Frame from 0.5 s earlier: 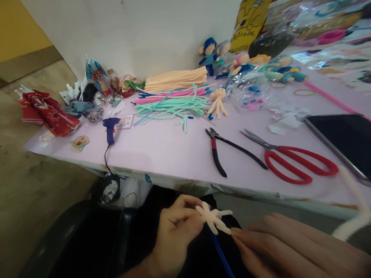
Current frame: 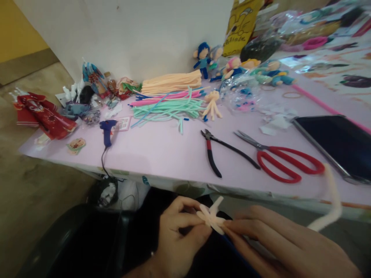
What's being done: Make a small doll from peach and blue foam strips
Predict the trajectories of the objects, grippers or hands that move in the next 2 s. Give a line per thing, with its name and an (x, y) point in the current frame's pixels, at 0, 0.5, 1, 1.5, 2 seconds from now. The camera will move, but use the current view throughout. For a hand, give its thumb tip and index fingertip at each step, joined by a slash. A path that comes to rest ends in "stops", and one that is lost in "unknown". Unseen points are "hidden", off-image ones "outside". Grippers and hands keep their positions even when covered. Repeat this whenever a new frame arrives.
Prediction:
long peach strip: (319, 225) (313, 223) (317, 224) (311, 223) (311, 226)
left hand: (211, 221)/(219, 231) (210, 225)/(216, 230) (197, 231)/(200, 225) (217, 238)/(219, 245) (212, 229)/(211, 239)
right hand: (232, 226)/(222, 230) (225, 226)/(217, 232) (230, 224)/(228, 241) (228, 230)/(226, 248) (230, 229)/(217, 241)

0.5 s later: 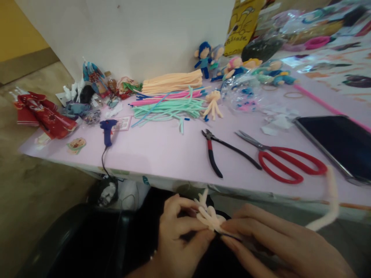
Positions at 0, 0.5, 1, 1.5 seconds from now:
peach doll frame with blue strip: (209, 218) (213, 222) (211, 226) (210, 226)
left hand: (211, 226)/(217, 231) (198, 232)/(201, 225) (218, 239)/(220, 246) (213, 229)/(212, 239)
right hand: (226, 227)/(218, 233) (231, 224)/(230, 242) (230, 231)/(227, 249) (231, 230)/(219, 242)

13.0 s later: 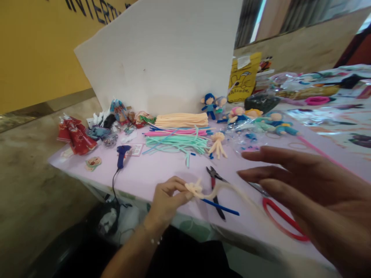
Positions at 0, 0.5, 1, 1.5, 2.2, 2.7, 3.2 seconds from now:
peach doll frame with blue strip: (195, 190) (196, 197) (197, 201) (194, 200) (191, 202) stops
long peach strip: (246, 201) (200, 230) (218, 237) (238, 228) (238, 222) stops
left hand: (197, 191)/(191, 195) (197, 197)/(191, 200) (204, 208)/(194, 208) (199, 202)/(193, 207) (195, 203)/(190, 207) (194, 201)/(191, 208) (191, 204)/(188, 210)
right hand: (252, 170)/(250, 154) (208, 196)/(207, 208) (209, 196)/(204, 207) (199, 199)/(201, 212) (196, 199)/(197, 212) (196, 199)/(194, 211) (194, 198)/(190, 195)

